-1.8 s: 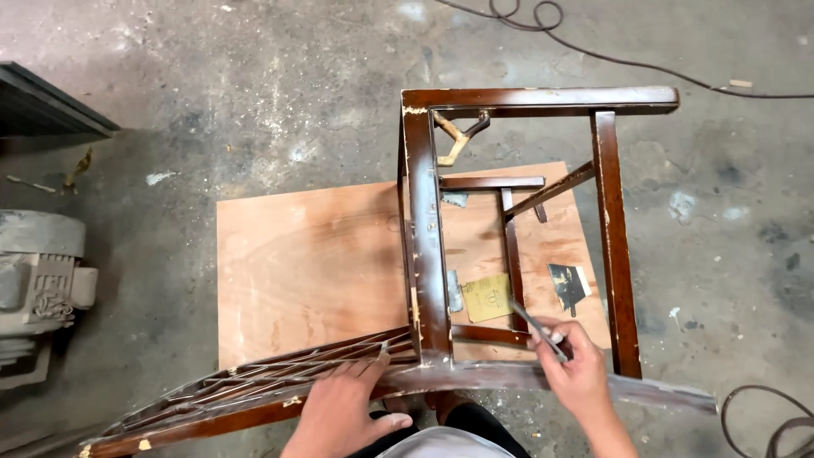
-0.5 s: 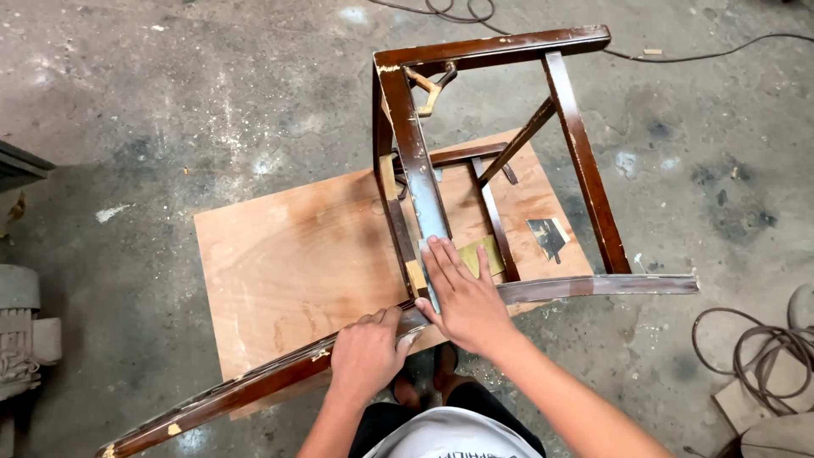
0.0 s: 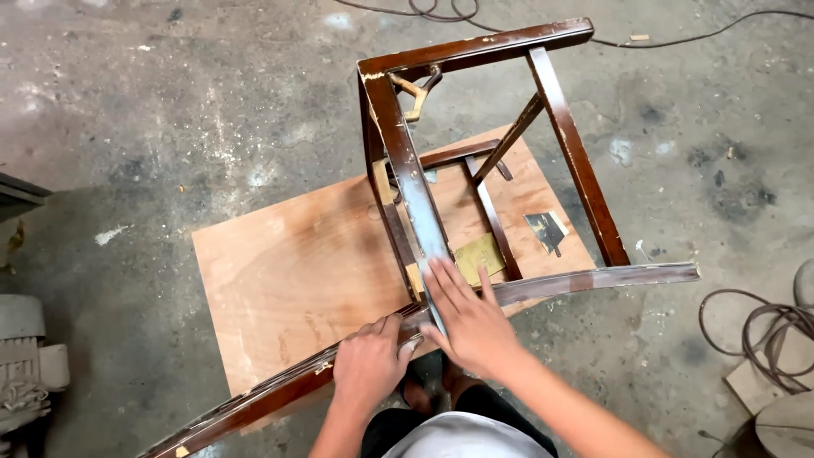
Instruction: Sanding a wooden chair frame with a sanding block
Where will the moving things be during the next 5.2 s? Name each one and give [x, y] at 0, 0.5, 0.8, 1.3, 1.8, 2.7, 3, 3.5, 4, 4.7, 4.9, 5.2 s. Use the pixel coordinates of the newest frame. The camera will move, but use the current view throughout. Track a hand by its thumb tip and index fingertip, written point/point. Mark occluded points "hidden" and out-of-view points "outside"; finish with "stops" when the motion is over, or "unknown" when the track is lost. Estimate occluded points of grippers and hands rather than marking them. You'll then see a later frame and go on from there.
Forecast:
grey sandpaper sanding block: [435, 295] [439, 273] [436, 257] [450, 270] [540, 245] [542, 264] [503, 269] [512, 344] [477, 333] stops
left hand: [412, 346]/[397, 328] [408, 346]/[395, 321] [412, 343]/[393, 321] [411, 346]/[393, 322] [453, 275]/[430, 263] [520, 256]/[492, 239] [502, 285]/[494, 288] [523, 363]/[518, 327] [487, 358]/[484, 306] [490, 344]/[480, 298] [485, 353]/[478, 307] [486, 347]/[476, 303]
right hand: [418, 327]/[424, 271] [416, 311]/[428, 253] [414, 287]/[424, 234] [431, 295]/[438, 249] [551, 264]/[539, 234] [556, 254]/[553, 264] [552, 236]/[588, 243] [530, 313]/[505, 266] [552, 165]/[574, 107] [558, 171]/[575, 115] stops

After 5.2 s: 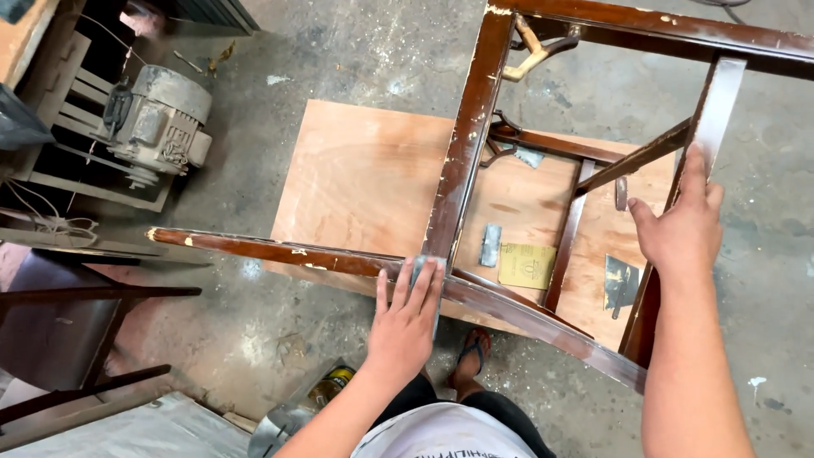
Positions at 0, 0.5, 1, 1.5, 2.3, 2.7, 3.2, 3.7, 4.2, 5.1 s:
grey sandpaper sanding block: [426, 294] [429, 296] [435, 304] [436, 301] [425, 297] [430, 281] [429, 280] [450, 240] [444, 263] [458, 224]
left hand: [426, 311]/[440, 267] [434, 311]/[441, 268] [438, 325]/[451, 279] [434, 328]/[448, 275] [429, 321]/[436, 270] [436, 299]/[444, 253] [481, 351]/[446, 257] [499, 309]/[467, 218] [483, 333]/[466, 242] [511, 286]/[477, 204]
right hand: [634, 202]/[697, 147] [636, 202]/[698, 145] [639, 201]/[701, 144] [636, 201]/[700, 145] [647, 212]/[698, 146] [643, 210]/[699, 145] [643, 209]/[698, 145] [644, 205]/[699, 146] stops

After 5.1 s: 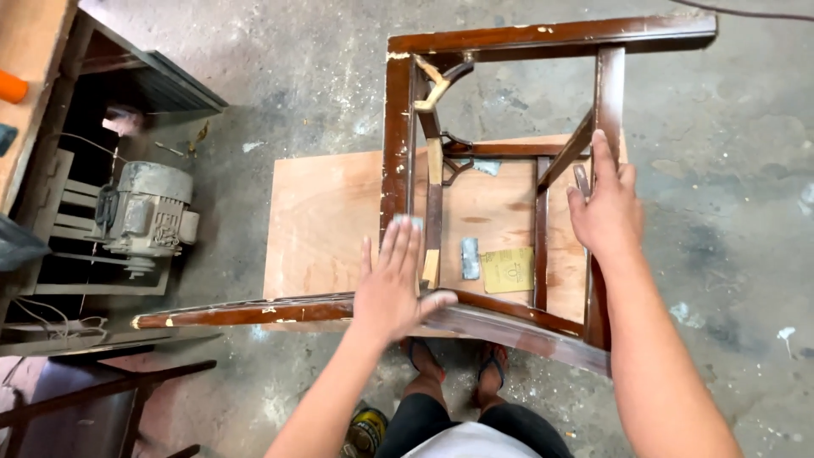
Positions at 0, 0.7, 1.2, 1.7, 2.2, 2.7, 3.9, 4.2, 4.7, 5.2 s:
grey sandpaper sanding block: [402, 252] [392, 276] [394, 255] [394, 298] [391, 304] [393, 277] [390, 208] [389, 218] [396, 161] [402, 152]
left hand: [462, 300]/[418, 229] [453, 320]/[407, 250] [460, 299]/[406, 229] [453, 350]/[406, 273] [448, 369]/[407, 285] [447, 335]/[411, 257] [448, 248]/[402, 180] [448, 263]/[407, 193] [455, 201]/[408, 135] [464, 191]/[416, 126]

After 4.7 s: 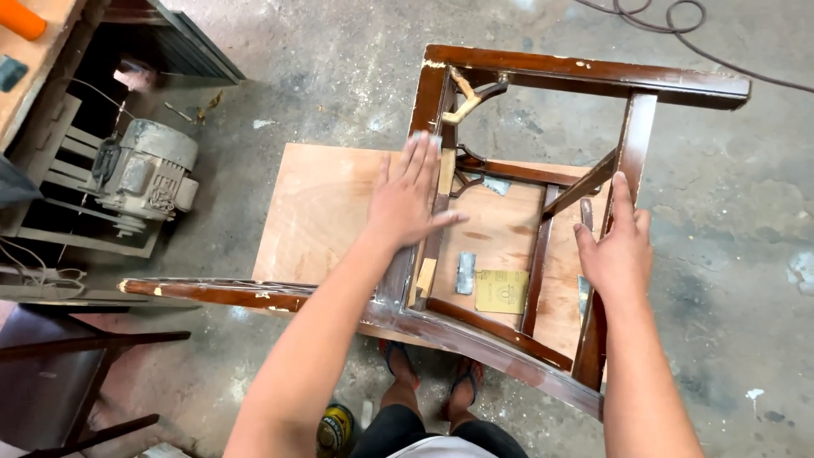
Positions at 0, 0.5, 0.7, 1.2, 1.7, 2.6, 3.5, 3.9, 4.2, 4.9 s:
grey sandpaper sanding block: [418, 168] [426, 160] [418, 196] [408, 178] [416, 166] [408, 187] [424, 170] [445, 253] [433, 274] [433, 186]
left hand: [471, 217]/[435, 144] [482, 210]/[444, 136] [478, 248]/[437, 173] [463, 225]/[429, 154] [460, 227]/[436, 148] [456, 255]/[425, 170] [450, 202]/[438, 141] [411, 265]/[421, 267] [378, 267]/[382, 248] [353, 268]/[349, 261]
right hand: [580, 230]/[619, 180] [580, 229]/[620, 177] [579, 228]/[619, 176] [581, 228]/[616, 178] [585, 228]/[618, 177] [594, 224]/[620, 173] [593, 226]/[622, 176] [511, 257]/[549, 207] [447, 294]/[420, 260] [455, 211]/[416, 164]

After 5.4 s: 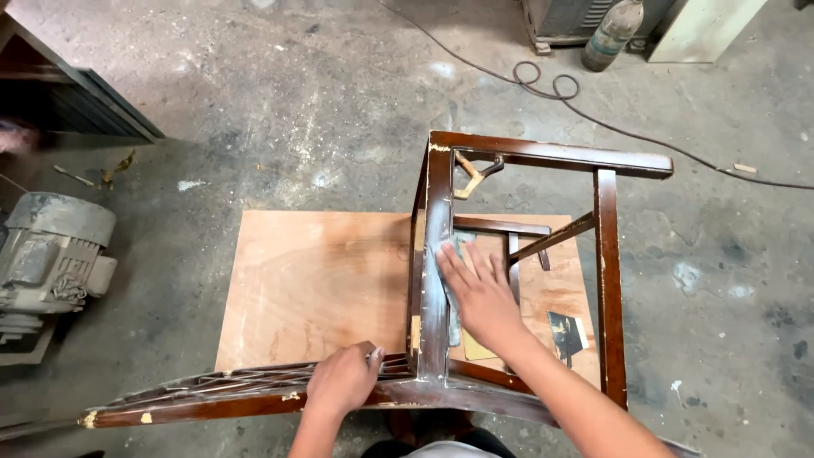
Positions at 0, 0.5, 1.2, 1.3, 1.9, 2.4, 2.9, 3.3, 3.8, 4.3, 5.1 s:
grey sandpaper sanding block: [455, 267] [459, 253] [458, 236] [455, 281] [454, 254] [443, 263] [428, 287] [420, 290] [424, 290] [422, 346] [421, 341]
left hand: [381, 349]/[372, 363] [384, 350]/[371, 363] [384, 350]/[372, 362] [386, 350]/[373, 357] [385, 350]/[374, 357] [385, 349]/[374, 353] [386, 350]/[376, 358] [384, 348]/[375, 362] [381, 350]/[377, 357] [377, 346]/[376, 324] [424, 355]/[418, 350]
right hand: [476, 302]/[437, 253] [487, 274]/[436, 234] [481, 259]/[439, 218] [486, 303]/[436, 269] [479, 279]/[435, 237] [447, 297]/[426, 246] [403, 349]/[419, 271] [394, 351]/[410, 276] [396, 338]/[413, 266] [389, 405]/[413, 331] [443, 376]/[451, 302]

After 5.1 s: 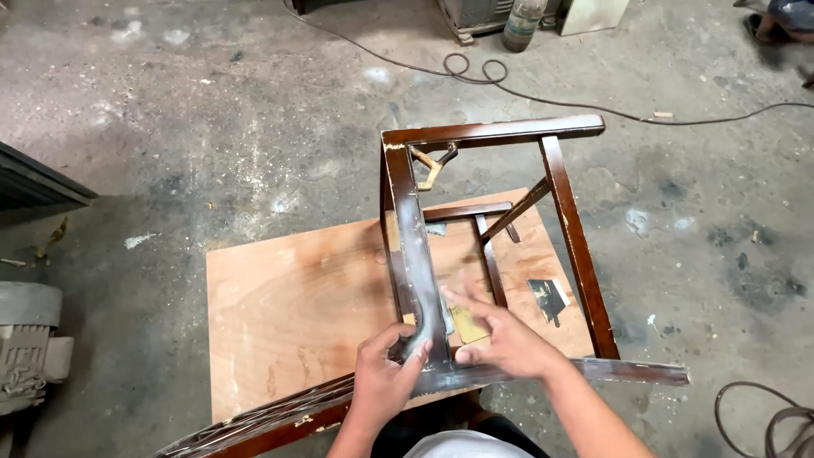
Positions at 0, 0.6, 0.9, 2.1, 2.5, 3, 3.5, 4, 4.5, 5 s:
grey sandpaper sanding block: [422, 331] [478, 333] [490, 315] [497, 328] [472, 300] [438, 282] [431, 274] [434, 263] [431, 253] [424, 264]
left hand: [428, 343]/[421, 341] [486, 358]/[470, 334] [498, 332]/[486, 317] [493, 333]/[483, 317] [482, 313]/[487, 294] [467, 303]/[435, 257] [464, 292]/[428, 244] [486, 281]/[424, 242] [474, 266]/[421, 228] [478, 278]/[425, 237]
right hand: [451, 358]/[441, 288] [486, 328]/[472, 299] [500, 323]/[479, 284] [495, 310]/[499, 308] [512, 256]/[502, 231] [534, 204]/[556, 165] stops

